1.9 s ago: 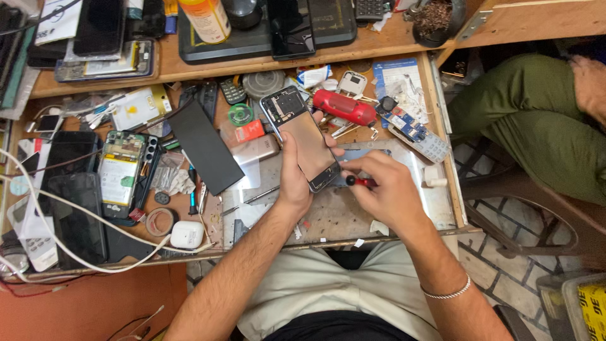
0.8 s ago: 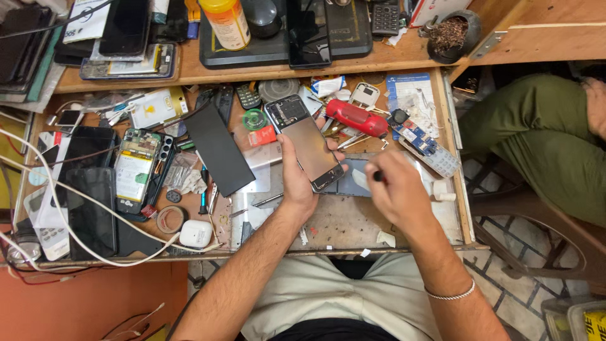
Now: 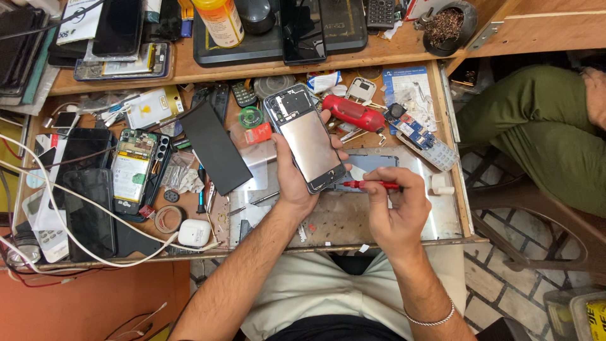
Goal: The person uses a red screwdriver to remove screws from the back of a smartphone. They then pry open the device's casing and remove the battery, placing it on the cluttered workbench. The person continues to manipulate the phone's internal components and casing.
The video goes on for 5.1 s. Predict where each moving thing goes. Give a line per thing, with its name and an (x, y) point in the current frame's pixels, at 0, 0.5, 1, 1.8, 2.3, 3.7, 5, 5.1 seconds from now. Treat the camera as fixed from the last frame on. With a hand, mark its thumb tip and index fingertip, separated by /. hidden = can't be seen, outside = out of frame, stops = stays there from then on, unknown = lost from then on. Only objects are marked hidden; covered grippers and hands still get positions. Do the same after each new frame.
red precision screwdriver: (369, 185) (366, 185) (370, 187) (368, 182) (360, 187) (397, 185) (343, 187) (353, 176)
left hand: (269, 134)/(325, 113) (270, 135)/(327, 115) (272, 138)/(324, 115) (287, 141)/(324, 121) (292, 140)/(328, 122) (275, 137)/(318, 115) (278, 146)/(310, 116) (272, 140)/(308, 115)
right hand: (373, 181)/(385, 171) (369, 179)/(378, 175) (367, 178)/(377, 181) (358, 200)/(377, 166) (367, 202)/(367, 189) (384, 188)/(396, 175) (339, 192)/(344, 180) (351, 181)/(355, 173)

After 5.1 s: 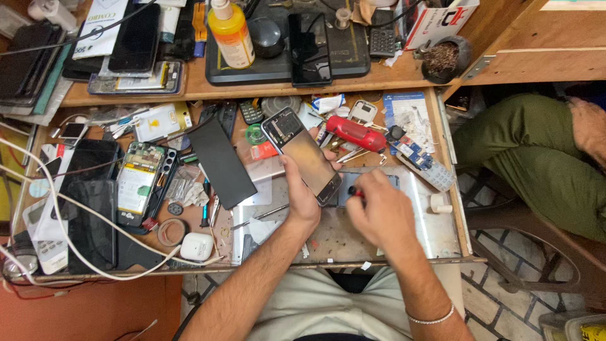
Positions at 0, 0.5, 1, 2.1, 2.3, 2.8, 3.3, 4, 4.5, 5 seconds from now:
smartphone with exposed back: (302, 156) (304, 151) (308, 152) (307, 153) (306, 153) (306, 153) (313, 154) (321, 153) stops
red precision screwdriver: (356, 191) (391, 172) (369, 196) (365, 202) (365, 202) (366, 201) (354, 205) (365, 200) (370, 201) (364, 199)
left hand: (281, 156)/(313, 133) (275, 145)/(319, 126) (276, 146)/(324, 128) (277, 148)/(323, 129) (277, 148)/(323, 129) (278, 149)/(322, 130) (297, 159)/(331, 150) (299, 147)/(330, 132) stops
right hand: (354, 197)/(358, 189) (382, 173)/(374, 170) (365, 196)/(384, 174) (358, 200)/(368, 187) (357, 200)/(367, 189) (359, 198)/(366, 189) (358, 207)/(360, 201) (367, 208)/(372, 201) (370, 203)/(372, 199) (370, 201)/(371, 191)

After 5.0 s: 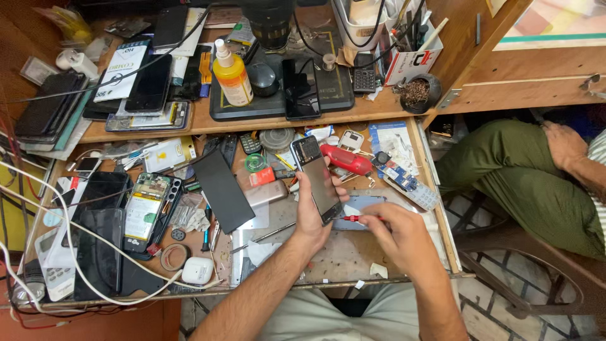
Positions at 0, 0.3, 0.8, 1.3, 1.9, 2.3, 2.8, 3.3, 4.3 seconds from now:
smartphone with exposed back: (317, 179) (318, 180) (317, 179) (350, 197) (344, 193) (345, 192) (343, 188) (338, 189) (332, 186)
red precision screwdriver: (358, 219) (362, 218) (390, 205) (386, 205) (362, 232) (361, 233) (346, 234) (354, 234) (353, 231)
left hand: (296, 173)/(329, 160) (296, 173)/(329, 160) (294, 172)/(329, 158) (334, 177)/(370, 197) (313, 168)/(363, 180) (317, 169)/(367, 185) (314, 169)/(363, 185) (314, 174)/(355, 180) (308, 173)/(350, 176)
right hand: (363, 220)/(364, 211) (363, 228)/(363, 212) (389, 207)/(415, 177) (386, 205)/(391, 190) (356, 230)/(366, 225) (355, 229)/(362, 226) (350, 238)/(350, 231) (344, 257)/(354, 216) (357, 238)/(357, 227)

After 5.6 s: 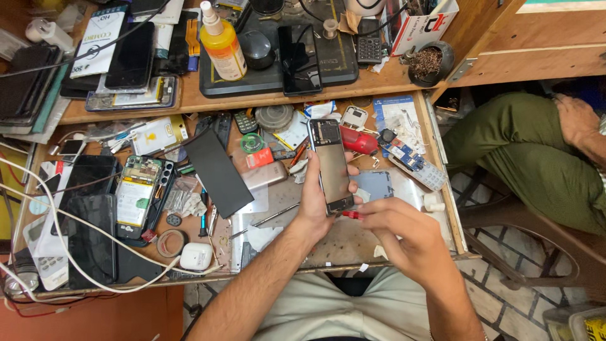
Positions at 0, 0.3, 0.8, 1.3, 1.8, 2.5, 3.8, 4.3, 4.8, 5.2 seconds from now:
smartphone with exposed back: (331, 166) (334, 170) (351, 177) (348, 176) (345, 174) (335, 170) (326, 169) (327, 171) stops
red precision screwdriver: (356, 215) (401, 196) (411, 200) (375, 218) (357, 218) (350, 215) stops
left hand: (309, 153)/(350, 157) (310, 156)/(356, 161) (323, 156)/(373, 172) (316, 156)/(371, 167) (308, 157)/(364, 164) (303, 159)/(352, 158) (297, 160)/(341, 153) (296, 160)/(344, 155) stops
right hand: (373, 225)/(366, 220) (401, 199)/(403, 191) (406, 195)/(413, 192) (368, 215)/(373, 211) (365, 218)/(366, 212) (365, 230)/(357, 213) (361, 235)/(352, 216) (356, 235)/(351, 208) (358, 223)/(362, 213) (359, 221)/(360, 211)

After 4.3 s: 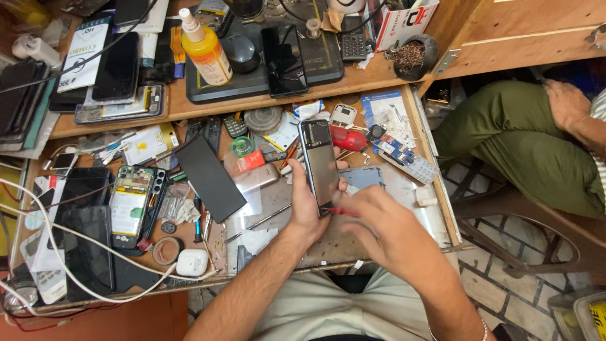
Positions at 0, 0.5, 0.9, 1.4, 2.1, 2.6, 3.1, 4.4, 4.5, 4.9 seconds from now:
red precision screwdriver: (344, 212) (345, 210) (344, 210) (350, 210) (358, 211) (357, 211) (356, 212) (343, 211) (353, 213) (345, 214)
left hand: (288, 157)/(337, 150) (291, 157)/(341, 150) (290, 157)/(341, 149) (291, 157)/(341, 149) (288, 153)/(349, 147) (291, 154)/(350, 148) (290, 155)/(350, 147) (285, 164)/(334, 145) stops
right hand: (349, 230)/(342, 203) (352, 218)/(356, 207) (353, 216)/(353, 206) (361, 225)/(351, 218) (358, 215)/(358, 205) (357, 215)/(358, 205) (355, 216)/(357, 206) (349, 224)/(347, 208) (349, 229)/(356, 201) (353, 224)/(354, 219)

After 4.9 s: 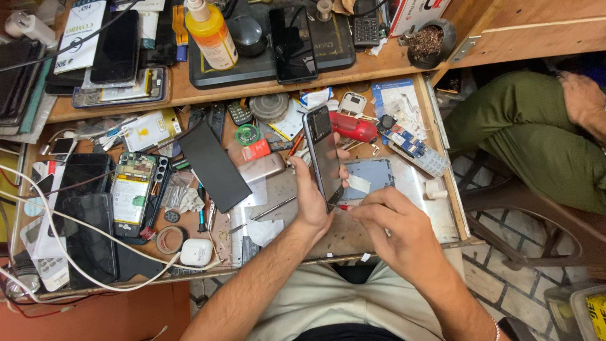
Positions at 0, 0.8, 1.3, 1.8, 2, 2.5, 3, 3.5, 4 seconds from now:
smartphone with exposed back: (323, 157) (321, 156) (320, 156) (322, 156) (324, 157) (339, 166) (352, 171) (353, 183) (348, 188)
red precision screwdriver: (348, 208) (351, 207) (362, 205) (354, 206) (369, 205) (411, 186) (394, 191) (424, 192) (414, 188)
left hand: (290, 156)/(335, 136) (285, 158)/(333, 137) (285, 157)/(331, 136) (307, 152)/(335, 136) (304, 149)/(341, 137) (317, 151)/(360, 154) (325, 153)/(370, 156) (329, 158)/(379, 164) (317, 155)/(382, 155)
right hand: (357, 219)/(357, 213) (358, 217)/(360, 209) (354, 226)/(369, 182) (367, 220)/(365, 209) (379, 215)/(384, 210) (405, 188)/(407, 178) (401, 193)/(403, 185) (419, 184)/(418, 174) (408, 181)/(409, 173)

